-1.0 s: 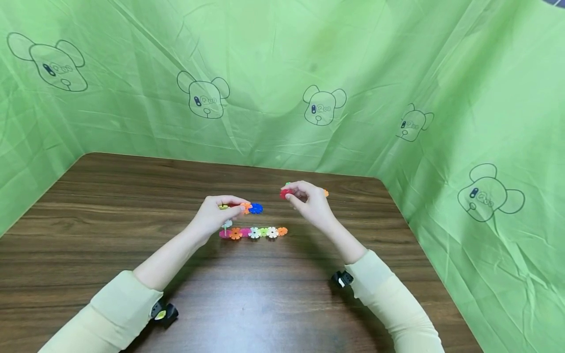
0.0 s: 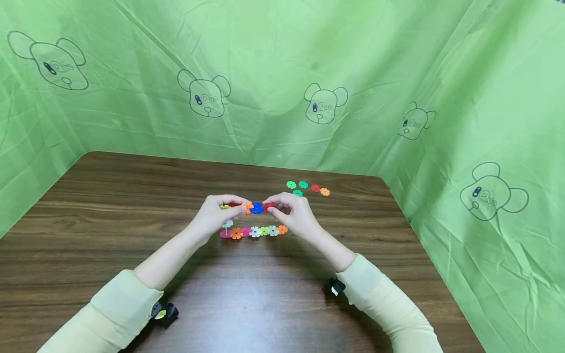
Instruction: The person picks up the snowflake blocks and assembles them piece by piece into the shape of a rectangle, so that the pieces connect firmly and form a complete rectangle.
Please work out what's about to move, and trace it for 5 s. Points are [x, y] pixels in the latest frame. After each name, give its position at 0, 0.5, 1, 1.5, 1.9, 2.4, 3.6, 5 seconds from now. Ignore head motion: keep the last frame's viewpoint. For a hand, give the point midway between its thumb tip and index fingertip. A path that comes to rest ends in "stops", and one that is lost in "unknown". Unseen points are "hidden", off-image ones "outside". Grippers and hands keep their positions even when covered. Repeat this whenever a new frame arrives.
right hand: [265, 207] [262, 209] [262, 210] [263, 210] [262, 210] [278, 201] [322, 186] [324, 195]

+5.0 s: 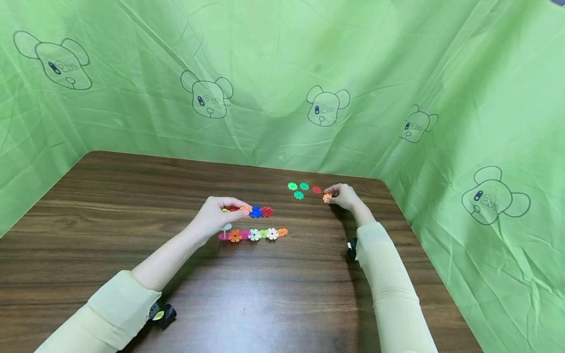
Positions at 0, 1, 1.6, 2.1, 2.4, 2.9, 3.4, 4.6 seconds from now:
orange snowflake block: [328, 198] [322, 193] [310, 188] [299, 195] [291, 201] [281, 210] [277, 213] [276, 217]
left hand: [247, 213] [247, 212] [246, 210] [245, 212] [246, 213] [247, 214] [251, 217] [261, 221]
right hand: [325, 197] [321, 192] [308, 186] [296, 190] [289, 198] [280, 206] [276, 210] [274, 213]

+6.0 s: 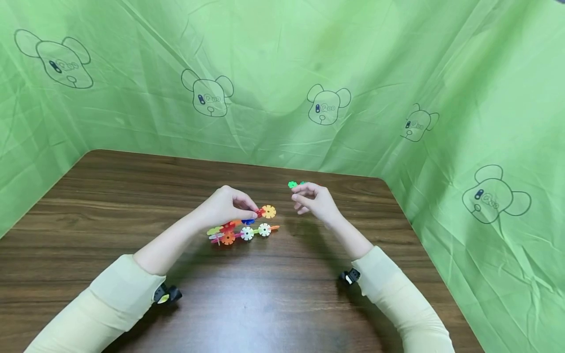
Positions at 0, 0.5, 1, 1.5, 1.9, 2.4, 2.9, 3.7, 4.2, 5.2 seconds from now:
teal green snowflake block: [299, 193] [299, 193] [299, 193] [298, 194] [298, 197] [300, 198] [301, 188] [288, 190] [278, 198] [273, 205]
left hand: [255, 217] [253, 212] [253, 209] [253, 208] [252, 208] [252, 208] [252, 205] [252, 205] [253, 207] [254, 211]
right hand: [291, 194] [301, 189] [300, 192] [298, 194] [297, 196] [299, 198] [302, 188] [289, 190] [278, 198] [272, 205]

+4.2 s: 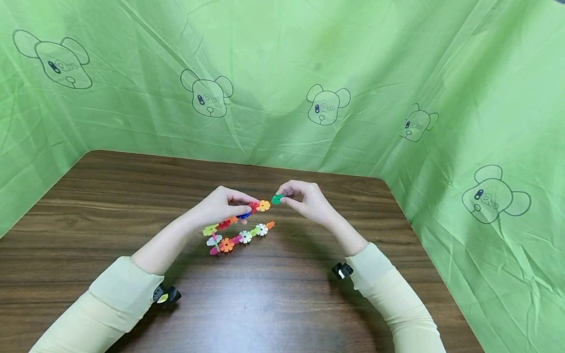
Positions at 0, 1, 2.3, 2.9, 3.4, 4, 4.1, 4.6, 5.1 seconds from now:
multicolored snowflake block frame: [236, 230] [233, 234] [233, 232] [238, 241] [246, 247] [253, 253] stops
red snowflake block: [254, 207] [252, 210] [247, 202] [245, 207] [244, 218] [242, 228] stops
orange snowflake block: [263, 206] [261, 209] [254, 199] [251, 203] [248, 210] [245, 218] stops
teal green snowflake block: [277, 199] [272, 206] [263, 194] [258, 196] [253, 203] [248, 208] stops
left hand: [253, 208] [254, 211] [249, 201] [245, 204] [243, 213] [239, 215] stops
right hand: [278, 199] [272, 205] [291, 186] [313, 185] [314, 189] [313, 190] [313, 191] [316, 193] [308, 186]

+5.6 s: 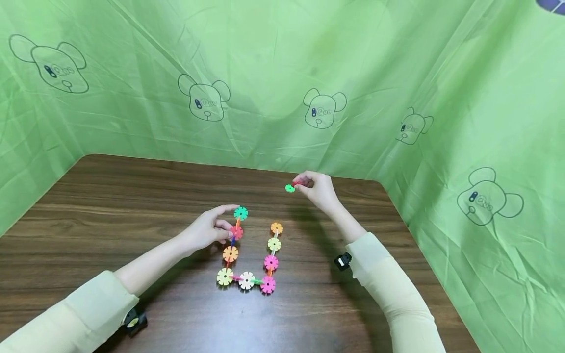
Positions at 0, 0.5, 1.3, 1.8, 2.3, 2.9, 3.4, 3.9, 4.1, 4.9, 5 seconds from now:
red snowflake block: [298, 182] [276, 195] [255, 215] [253, 217] [252, 218] stops
right hand: [293, 185] [275, 196] [257, 217] [253, 219] [251, 221] [250, 221] [250, 222] [263, 212] [273, 204] [296, 187] [298, 187]

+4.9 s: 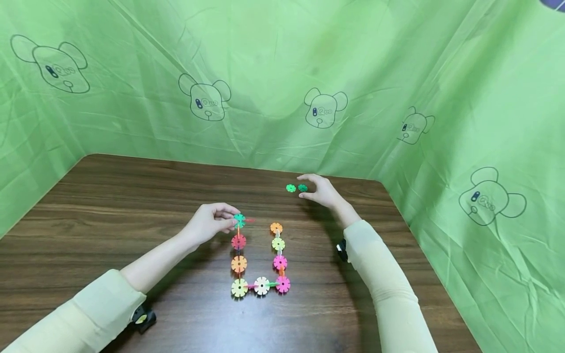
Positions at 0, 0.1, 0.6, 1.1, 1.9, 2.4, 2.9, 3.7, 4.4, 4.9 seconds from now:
teal green snowflake block: [303, 187] [303, 187] [303, 187] [303, 188] [303, 192] [299, 185] [293, 189] [273, 208] [261, 218] [262, 216]
right hand: [297, 187] [299, 187] [302, 188] [302, 190] [301, 192] [297, 187] [291, 189] [270, 210] [258, 218] [257, 216]

